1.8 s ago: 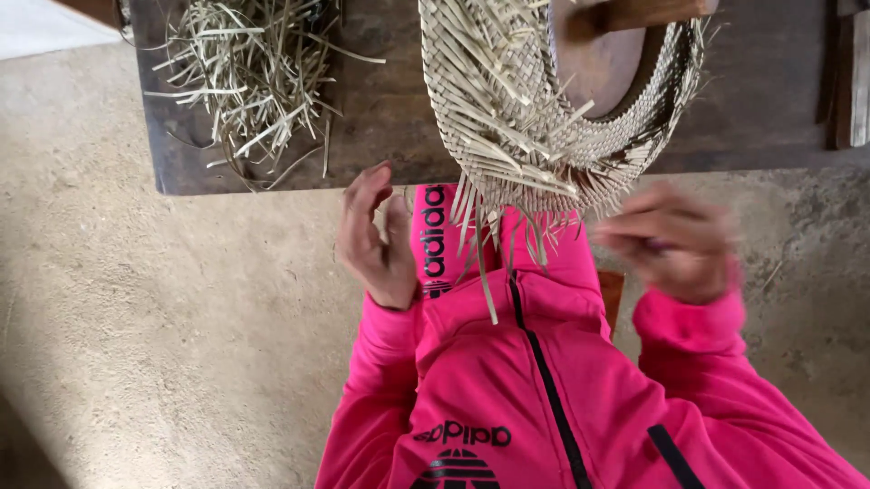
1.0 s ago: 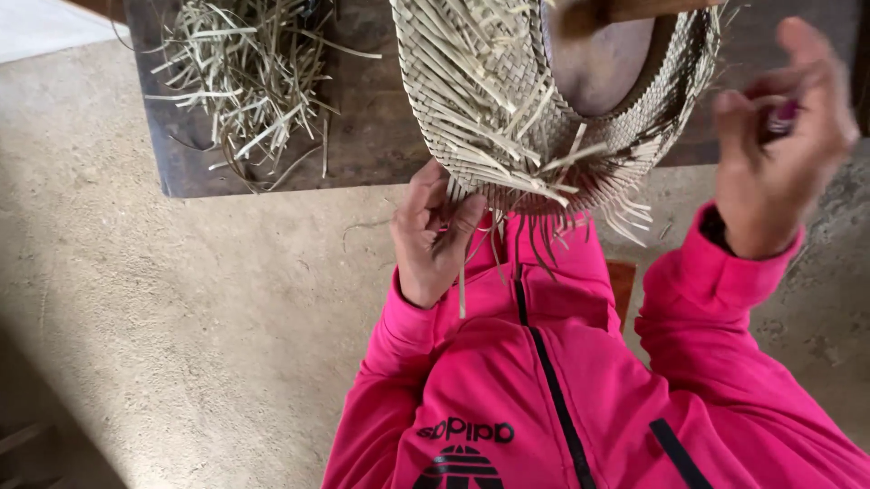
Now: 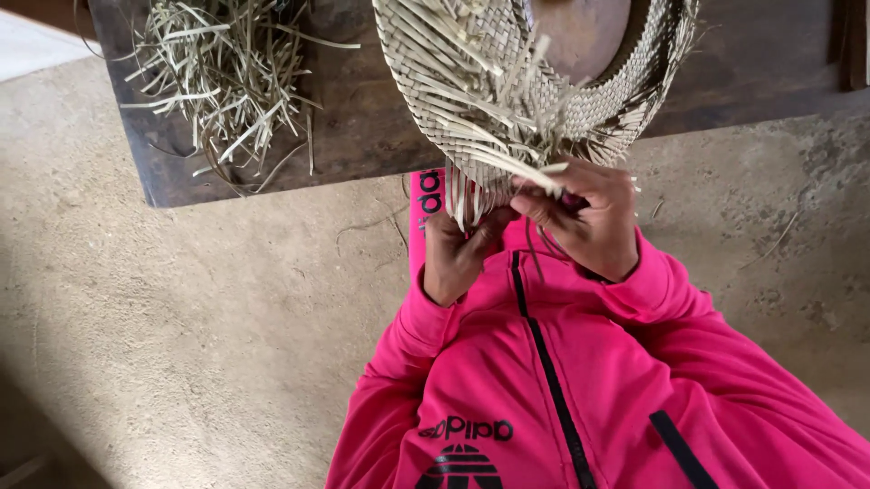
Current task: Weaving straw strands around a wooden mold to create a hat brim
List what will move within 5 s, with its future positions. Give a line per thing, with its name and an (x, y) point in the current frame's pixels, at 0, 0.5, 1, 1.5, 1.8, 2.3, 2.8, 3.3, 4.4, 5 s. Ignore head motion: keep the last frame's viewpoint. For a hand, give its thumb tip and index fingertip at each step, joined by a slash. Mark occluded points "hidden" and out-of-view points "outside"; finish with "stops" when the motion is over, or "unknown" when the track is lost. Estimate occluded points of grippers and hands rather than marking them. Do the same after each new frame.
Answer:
woven straw hat on wooden mold: (530, 84) (526, 86) (524, 67) (525, 49) (526, 47) (532, 36) (527, 32) (531, 34) (523, 30) (526, 30)
left hand: (513, 213)/(509, 240) (508, 214)/(504, 199) (483, 217)/(476, 230) (410, 151)/(415, 121) (451, 155)/(453, 179) (458, 153)/(452, 177) (453, 158)/(461, 174) (451, 161)/(457, 180) (427, 193)/(448, 190) (436, 164)/(436, 161)
right hand: (512, 200)/(520, 191) (520, 264)/(531, 258) (511, 284)/(504, 281) (498, 200)/(470, 179) (521, 164)/(487, 155) (530, 137)/(486, 137) (511, 157)/(478, 162) (503, 164)/(491, 171) (480, 168)/(474, 166) (478, 165)/(470, 164)

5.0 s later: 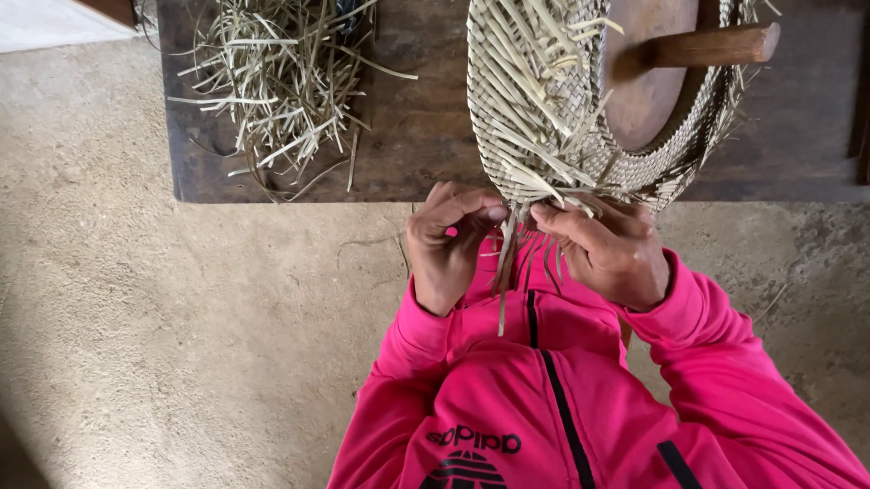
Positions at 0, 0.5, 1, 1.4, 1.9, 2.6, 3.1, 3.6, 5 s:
woven straw hat on wooden mold: (601, 98) (603, 98) (611, 97) (614, 94) (611, 97) (613, 93) (617, 91) (612, 92) (608, 99)
left hand: (504, 209)/(503, 207) (513, 210)/(504, 208) (513, 208)/(505, 197) (530, 210)/(502, 185) (519, 209)/(444, 158) (467, 213)/(439, 200) (510, 200)/(499, 195) (524, 214)/(512, 221) (536, 212)/(517, 200)
right hand: (544, 216)/(536, 214) (543, 219)/(537, 216) (563, 218)/(531, 203) (583, 228)/(529, 204) (585, 231)/(539, 215) (563, 226)/(516, 216) (562, 226)/(514, 210) (587, 239)/(547, 222) (576, 219)/(547, 222)

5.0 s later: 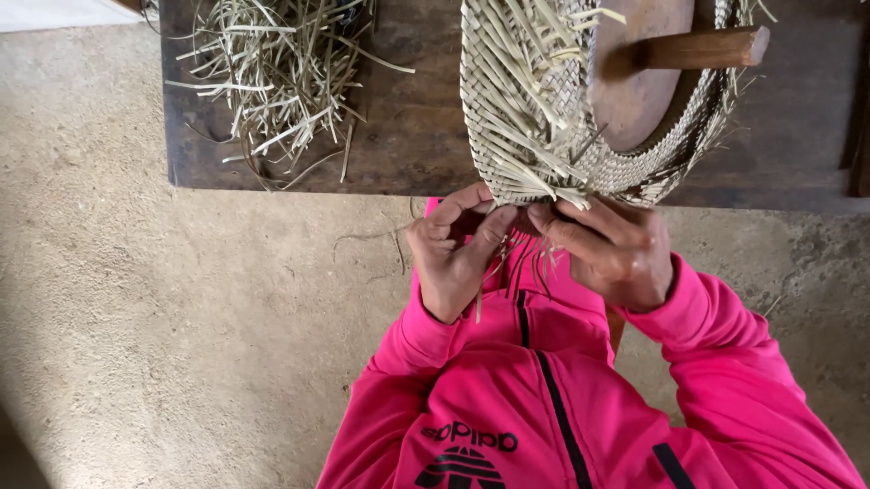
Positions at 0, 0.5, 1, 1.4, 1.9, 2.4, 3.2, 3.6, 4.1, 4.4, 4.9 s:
left hand: (520, 208)/(502, 195) (502, 214)/(493, 197) (505, 218)/(499, 205) (497, 216)/(492, 208) (497, 225)/(498, 205) (477, 256)/(486, 251) (473, 206)/(480, 211) (484, 194)/(478, 211) (482, 199)/(480, 197) (464, 193)/(464, 196) (489, 210)/(433, 162)
right hand: (560, 217)/(531, 219) (569, 217)/(527, 216) (542, 224)/(523, 224) (539, 231)/(514, 226) (526, 215)/(521, 214) (530, 222)/(528, 220) (522, 219)/(514, 218) (514, 219)/(511, 221) (521, 219)/(506, 203) (532, 221)/(496, 200) (525, 228)/(497, 207)

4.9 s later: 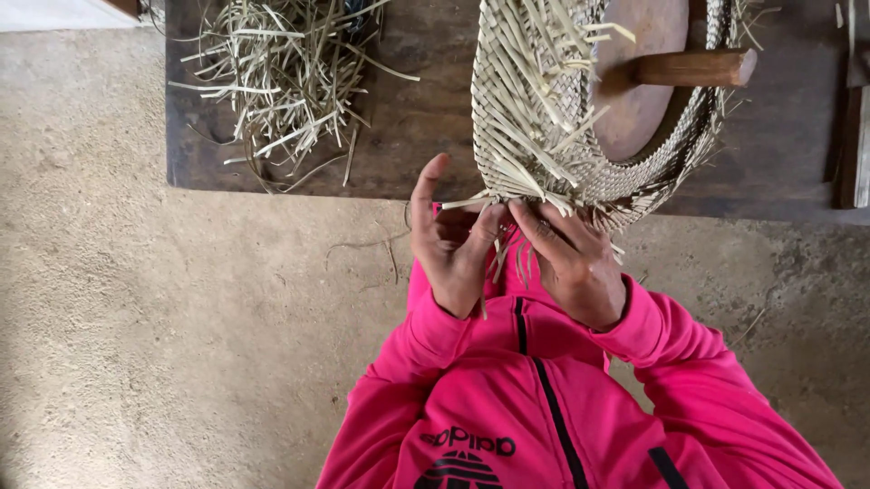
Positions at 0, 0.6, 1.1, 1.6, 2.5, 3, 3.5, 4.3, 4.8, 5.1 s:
woven straw hat on wooden mold: (601, 103) (605, 102) (651, 24) (661, 18) (557, 49) (543, 41) (581, 62) (623, 105) (623, 105) (610, 110)
left hand: (499, 209)/(444, 161) (486, 205)/(446, 199) (485, 197)/(410, 171) (481, 189)/(413, 165) unknown
right hand: (533, 228)/(506, 206) (539, 235)/(505, 205) (563, 239)/(523, 210) (598, 252)/(550, 219) (540, 281)/(520, 264) (537, 275)/(530, 256) (547, 247)/(548, 225) (542, 298)/(533, 287) (616, 301)/(596, 277) (607, 246)/(578, 242)

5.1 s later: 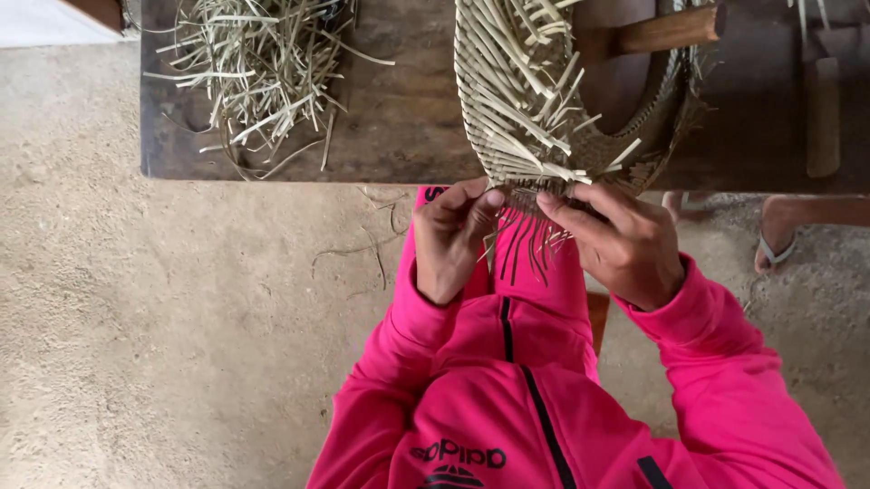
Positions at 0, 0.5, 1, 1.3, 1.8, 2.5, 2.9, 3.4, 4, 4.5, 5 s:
left hand: (498, 200)/(501, 192) (498, 187)/(504, 192) (505, 195)/(499, 187) (502, 187)/(503, 188) (499, 184)/(502, 194) (478, 182)/(492, 181) (484, 192)/(498, 187) (489, 185)/(502, 195) (489, 194)/(501, 199) (463, 212)/(482, 207) (477, 197)/(477, 191)
right hand: (570, 208)/(542, 206) (566, 202)/(538, 197) (557, 206)/(526, 195) (555, 196)/(527, 200) (533, 186)/(514, 188) (537, 213)/(514, 205) (582, 195)/(515, 192) (541, 213)/(510, 197) (533, 190)/(505, 197) (536, 189)/(513, 196) (534, 183)/(506, 191)

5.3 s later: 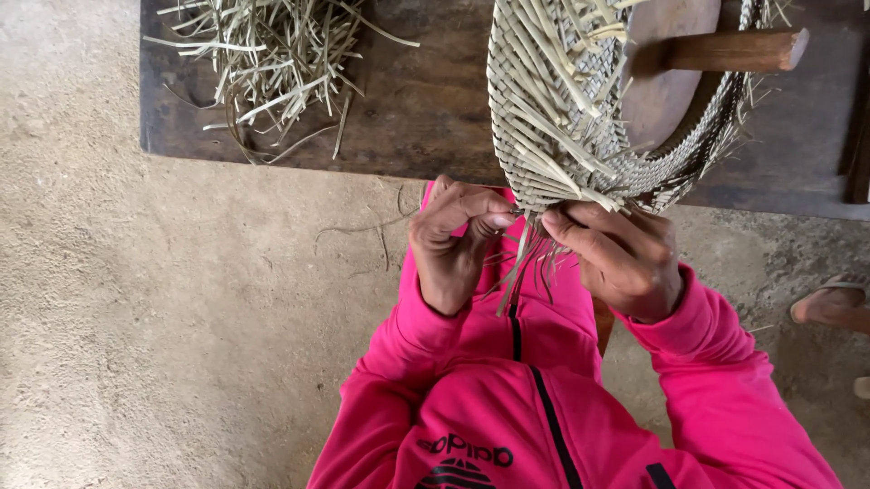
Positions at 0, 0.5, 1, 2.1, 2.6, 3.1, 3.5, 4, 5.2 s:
left hand: (512, 213)/(512, 214) (539, 211)/(507, 209) (519, 216)/(494, 175) (508, 213)/(436, 171) (499, 207)/(429, 175) (505, 207)/(471, 172) (516, 209)/(488, 172) (520, 214)/(491, 172) (489, 224)/(496, 188)
right hand: (565, 216)/(539, 220) (555, 221)/(554, 221) (577, 223)/(544, 205) (566, 236)/(526, 214) (611, 239)/(569, 220) (583, 263)/(574, 266) (586, 226)/(542, 215) (577, 223)/(540, 220) (616, 203)/(547, 211)

